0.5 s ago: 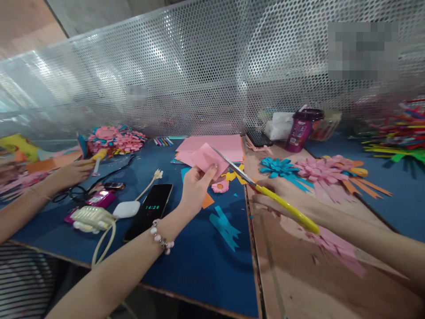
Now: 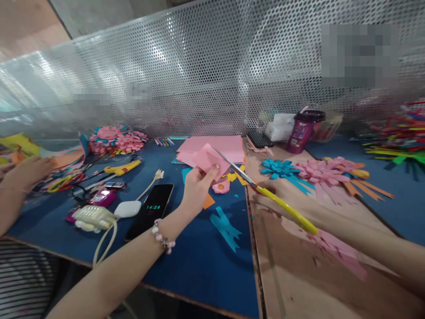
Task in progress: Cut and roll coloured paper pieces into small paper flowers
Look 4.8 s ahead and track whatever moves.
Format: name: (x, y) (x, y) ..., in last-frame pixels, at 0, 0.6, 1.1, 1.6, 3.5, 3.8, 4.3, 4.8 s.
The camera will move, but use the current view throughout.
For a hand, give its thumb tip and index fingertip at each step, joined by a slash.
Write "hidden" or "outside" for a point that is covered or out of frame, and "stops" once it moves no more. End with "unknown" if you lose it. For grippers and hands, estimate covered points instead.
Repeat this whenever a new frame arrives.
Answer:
folded pink paper piece: (211, 160) (211, 162) (212, 164) (212, 163) hidden (216, 167) (204, 159) (202, 159)
right hand: (254, 193)/(264, 204) (255, 194)/(262, 204) (253, 197)/(261, 206) (256, 198)/(260, 206) (248, 198)/(254, 201) (249, 197)/(256, 203) (249, 199)/(253, 193) (251, 190)/(258, 196)

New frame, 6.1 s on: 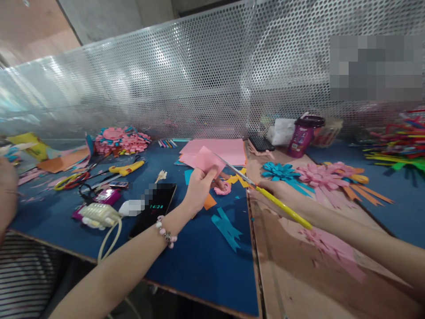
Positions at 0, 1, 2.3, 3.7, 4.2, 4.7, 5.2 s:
folded pink paper piece: (209, 161) (210, 162) (210, 164) (218, 168) (219, 170) (222, 172) (219, 168)
left hand: (220, 167)/(222, 175) (220, 168)/(223, 174) (217, 166)/(223, 175) (223, 170)/(234, 186) (224, 170)/(235, 187) (226, 173)/(236, 188) (225, 172)/(228, 189)
right hand: (252, 191)/(259, 199) (252, 190)/(258, 195) (251, 196)/(257, 199) (251, 193)/(250, 187) (250, 195)/(252, 192) (251, 197)/(261, 197) (253, 195)/(259, 196)

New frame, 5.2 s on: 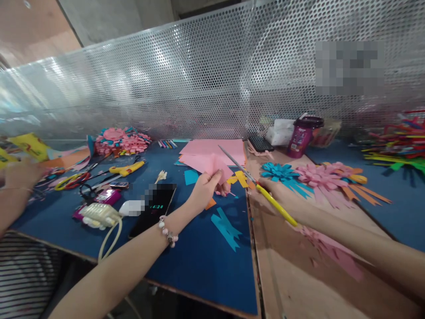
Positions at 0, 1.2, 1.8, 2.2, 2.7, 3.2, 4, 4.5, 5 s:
folded pink paper piece: (218, 168) (206, 163) (206, 163) (206, 163) (207, 163) (207, 164) (208, 164) (208, 164) (211, 166)
left hand: (224, 172)/(228, 189) (216, 166)/(220, 170) (217, 167)/(222, 174) (216, 168)/(221, 178) (217, 168)/(221, 177) (217, 168)/(221, 177) (217, 168)/(222, 176) (216, 166)/(221, 175) (219, 168)/(224, 177)

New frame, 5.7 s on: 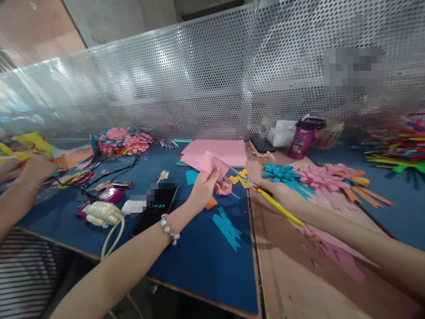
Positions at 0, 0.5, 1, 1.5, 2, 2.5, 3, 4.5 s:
large scissors with yellow and red handles: (262, 193) (262, 193) (262, 193) (262, 193) (262, 194) (262, 195) (262, 195) (254, 207)
folded pink paper piece: (213, 166) (214, 166) (215, 166) (215, 167) (217, 168) (218, 169) (222, 171) (197, 160)
left hand: (222, 168)/(227, 180) (223, 169)/(229, 181) (224, 169)/(230, 182) (223, 169)/(229, 182) (225, 171)/(233, 185) (225, 172)/(234, 186) (228, 173)/(235, 189) (205, 166)/(206, 170)
right hand: (253, 192)/(256, 193) (252, 198)/(259, 196) (252, 193)/(257, 195) (252, 194)/(259, 196) (254, 196)/(263, 197) (255, 191)/(266, 198) (252, 197)/(264, 197) (247, 209)/(261, 209)

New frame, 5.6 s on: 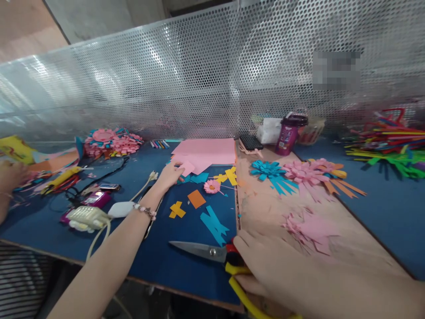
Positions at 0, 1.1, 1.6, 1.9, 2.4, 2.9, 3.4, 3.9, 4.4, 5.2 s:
large scissors with yellow and red handles: hidden (233, 265) (280, 216) (294, 200) (298, 209) stops
folded pink paper piece: (187, 167) (194, 162) hidden hidden hidden hidden hidden hidden hidden hidden
thin pink paper strip: hidden hidden hidden hidden hidden (223, 189) (200, 214) (186, 232) stops
left hand: (186, 170)/(185, 164) (193, 171)/(198, 167) (203, 166)/(206, 160) (211, 179)/(211, 173) (212, 183)/(216, 182) (207, 180)/(210, 179) (199, 175)/(203, 175) stops

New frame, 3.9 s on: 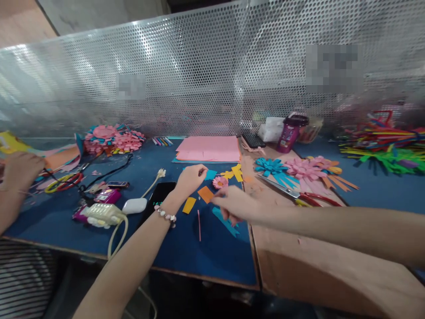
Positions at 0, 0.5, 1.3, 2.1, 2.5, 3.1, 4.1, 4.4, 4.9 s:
thin pink paper strip: hidden hidden hidden hidden (215, 169) (203, 235) stops
left hand: (205, 172)/(208, 172) (205, 172)/(207, 174) (205, 171)/(207, 172) (206, 172)/(209, 173) (204, 168)/(206, 170) (210, 174)/(213, 175) (220, 181)/(225, 178) (225, 187)/(230, 184) (224, 188)/(229, 178)
right hand: (212, 199)/(214, 205) (227, 189)/(235, 189) (225, 182)/(221, 185) (223, 175)/(223, 177) (213, 168)/(216, 170) (222, 182)/(220, 183) (242, 176)/(229, 169) (242, 180)/(237, 171) (238, 174)/(239, 171)

